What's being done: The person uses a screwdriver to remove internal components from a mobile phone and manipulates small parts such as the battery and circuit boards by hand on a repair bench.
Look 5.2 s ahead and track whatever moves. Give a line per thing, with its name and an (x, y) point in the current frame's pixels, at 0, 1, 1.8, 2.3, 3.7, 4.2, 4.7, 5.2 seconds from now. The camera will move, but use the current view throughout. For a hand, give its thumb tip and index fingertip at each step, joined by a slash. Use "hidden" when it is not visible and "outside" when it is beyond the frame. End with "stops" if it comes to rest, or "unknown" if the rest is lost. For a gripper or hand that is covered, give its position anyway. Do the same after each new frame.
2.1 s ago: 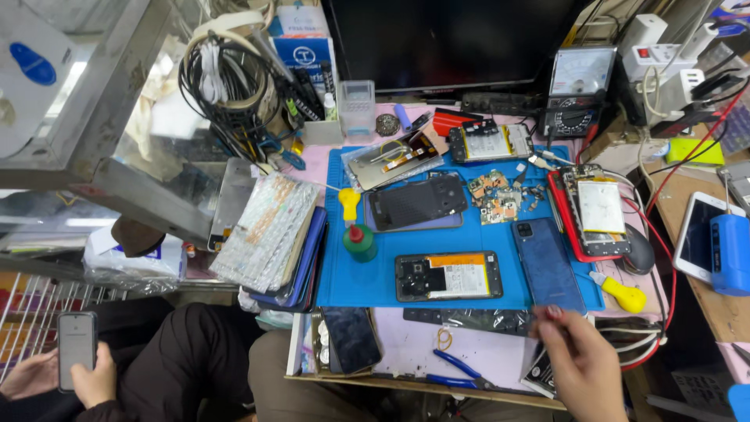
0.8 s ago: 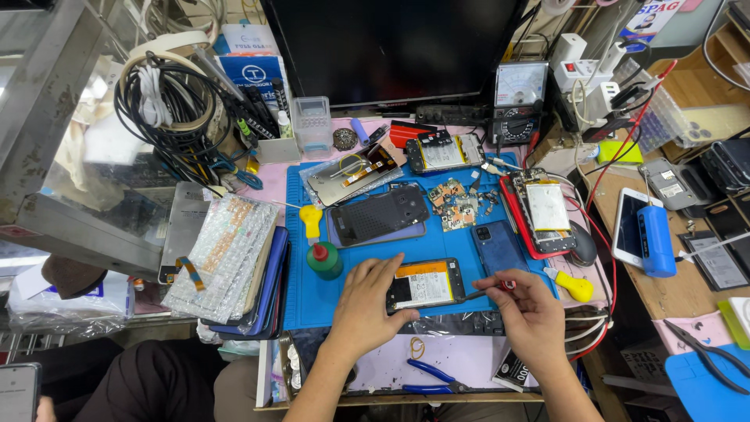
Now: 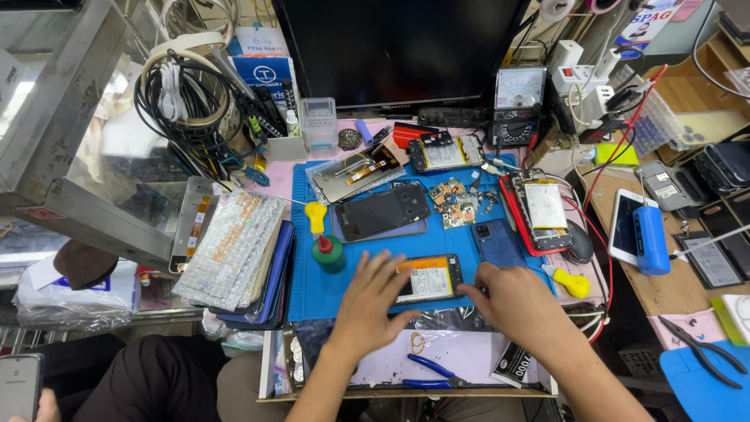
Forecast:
red-capped precision screwdriver: (471, 290) hidden (458, 292) (451, 294) hidden (484, 297) (477, 286) (473, 295)
clear plastic film: (445, 322) (436, 387) hidden hidden hidden hidden hidden hidden
left hand: (417, 318)/(407, 276) (409, 390)/(415, 372) (265, 348)/(267, 345) (293, 366)/(299, 343) (224, 409)/(217, 392) (99, 386)/(67, 373) (376, 400)/(377, 368) (434, 298)/(443, 280)
right hand: (462, 290)/(481, 287) (458, 290)/(484, 286) (454, 293)/(481, 293) (452, 299)/(457, 288) (462, 294)/(461, 278) (472, 305)/(470, 279) (472, 294)/(469, 270) (463, 279)/(465, 269)

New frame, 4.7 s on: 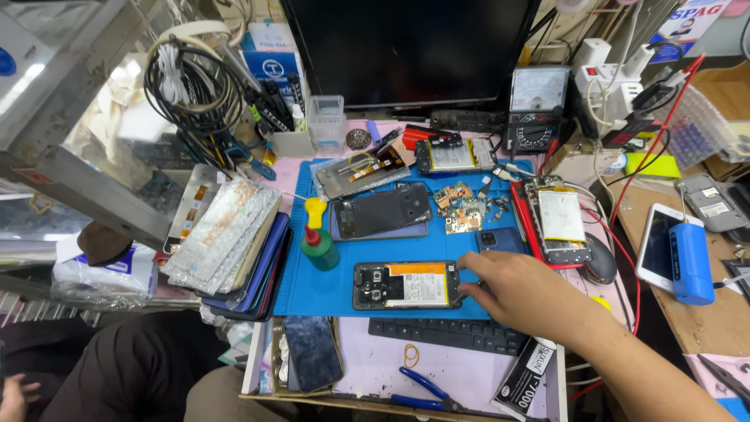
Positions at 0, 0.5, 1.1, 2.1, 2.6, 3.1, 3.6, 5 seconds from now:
red-capped precision screwdriver: (471, 285) (466, 294) (459, 305) (512, 302) (524, 297) (526, 293) (507, 298) (469, 288)
left hand: (326, 373)/(326, 337) (426, 294)/(436, 275) (455, 319)/(453, 313) (458, 308)/(451, 293) (444, 251)/(452, 240) (416, 247)/(418, 247) (417, 245)/(417, 240) (474, 305)/(461, 278)
right hand: (464, 293)/(464, 268) (458, 277)/(462, 268) (467, 320)/(460, 301) (507, 308)/(512, 283) (511, 305)/(529, 280) (520, 299)/(550, 268) (501, 304)/(509, 272) (472, 293)/(484, 277)

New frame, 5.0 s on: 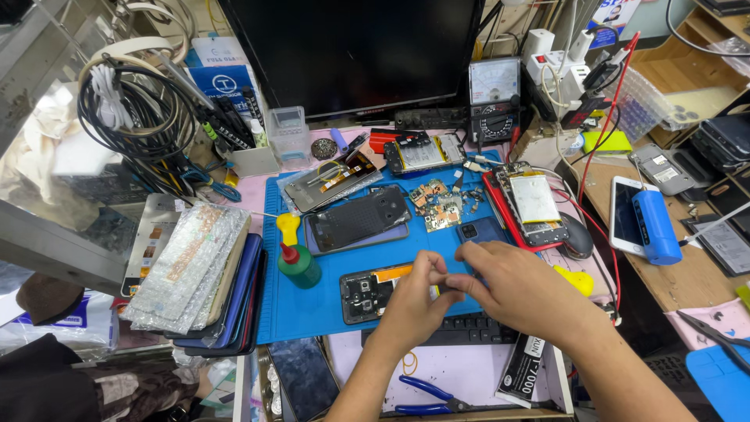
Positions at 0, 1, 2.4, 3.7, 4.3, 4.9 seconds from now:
red-capped precision screwdriver: (451, 281) (460, 291) hidden (459, 259) (460, 259) (453, 258)
left hand: (458, 298)/(442, 273) (450, 317)/(446, 296) (461, 282)/(455, 213) (447, 288)/(442, 283) (448, 284)/(443, 279) (415, 245)/(414, 239)
right hand: (455, 286)/(464, 268) (466, 299)/(466, 288) (450, 283)/(446, 268) (460, 262)/(461, 247) (461, 262)/(462, 250) (453, 265)/(447, 254)

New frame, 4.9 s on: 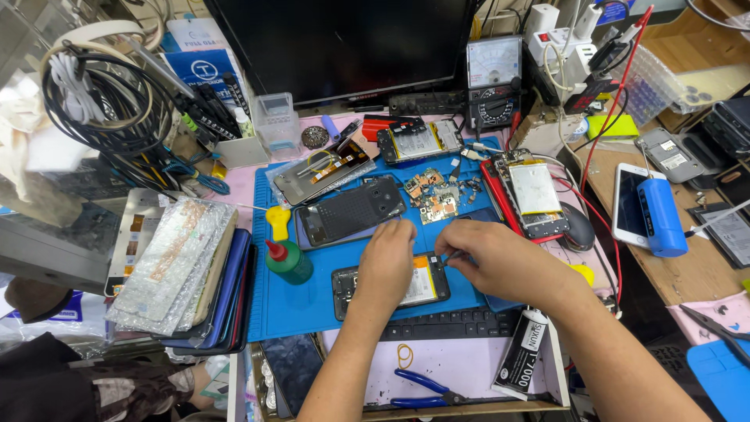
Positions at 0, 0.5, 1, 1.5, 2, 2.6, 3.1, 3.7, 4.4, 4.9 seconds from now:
red-capped precision screwdriver: (449, 258) (443, 250) (445, 252) (445, 254) (443, 252) (438, 249) (451, 253) (465, 242) (455, 240) (452, 246)
left hand: (411, 243)/(409, 237) (431, 262)/(433, 211) (439, 262)/(447, 205) (444, 266)/(442, 206) (443, 264)/(438, 205) (451, 271)/(442, 204) (425, 273)/(428, 262) (438, 274)/(434, 270) (439, 274)/(433, 265) (438, 271)/(433, 264)
right hand: (449, 265)/(443, 254) (444, 261)/(444, 247) (446, 260)/(445, 250) (450, 263)/(447, 254) (450, 260)/(445, 250) (442, 258)/(444, 245) (450, 266)/(445, 250) (469, 240)/(466, 230) (454, 239)/(451, 226) (457, 245)/(448, 230)

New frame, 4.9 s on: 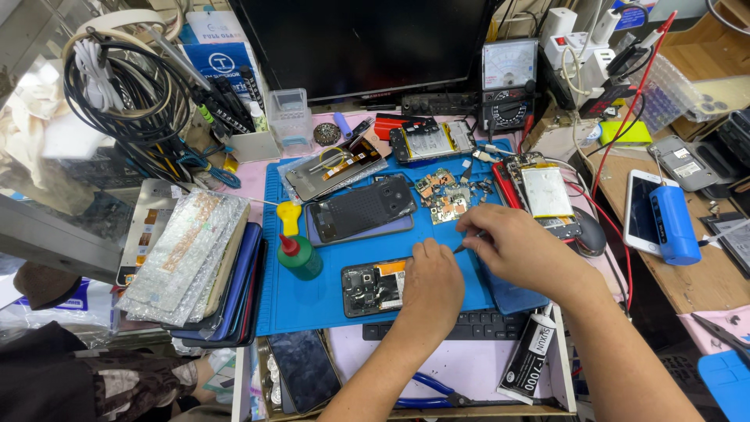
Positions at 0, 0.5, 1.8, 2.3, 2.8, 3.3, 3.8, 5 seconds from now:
red-capped precision screwdriver: (465, 244) (467, 245) (463, 237) (458, 245) (482, 244) (467, 256) (466, 259) (466, 249)
left hand: (448, 268)/(443, 261) (416, 244)/(411, 233) (446, 262)/(445, 247) (444, 262)/(444, 255) (443, 258)/(444, 247) (446, 261)/(442, 249) (446, 255)/(439, 249) (434, 248)/(440, 247)
right hand: (470, 242)/(461, 228) (470, 242)/(463, 225) (471, 233)/(462, 222) (465, 245)/(455, 233) (486, 240)/(482, 226) (472, 260)/(467, 251) (475, 259)/(468, 257) (469, 253)/(468, 247)

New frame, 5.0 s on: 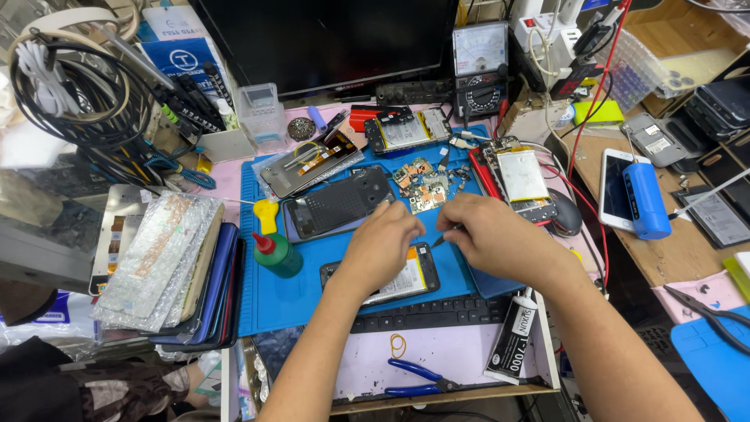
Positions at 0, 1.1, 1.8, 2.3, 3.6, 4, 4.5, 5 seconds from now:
red-capped precision screwdriver: (444, 238) (426, 229) (430, 240) (436, 248) (444, 254) (441, 258) (443, 254) (440, 238)
left hand: (413, 238)/(420, 237) (434, 247)/(421, 188) (421, 261)/(417, 254) (412, 263)/(415, 249) (414, 258)/(414, 251) (415, 256)/(410, 249) (410, 237)/(410, 234) (416, 248)/(430, 242)
right hand: (447, 242)/(446, 235) (419, 241)/(424, 228) (432, 248)/(414, 226) (438, 245)/(431, 221) (448, 250)/(453, 246) (447, 252)/(452, 246) (450, 248)/(454, 244) (449, 236)/(452, 230)

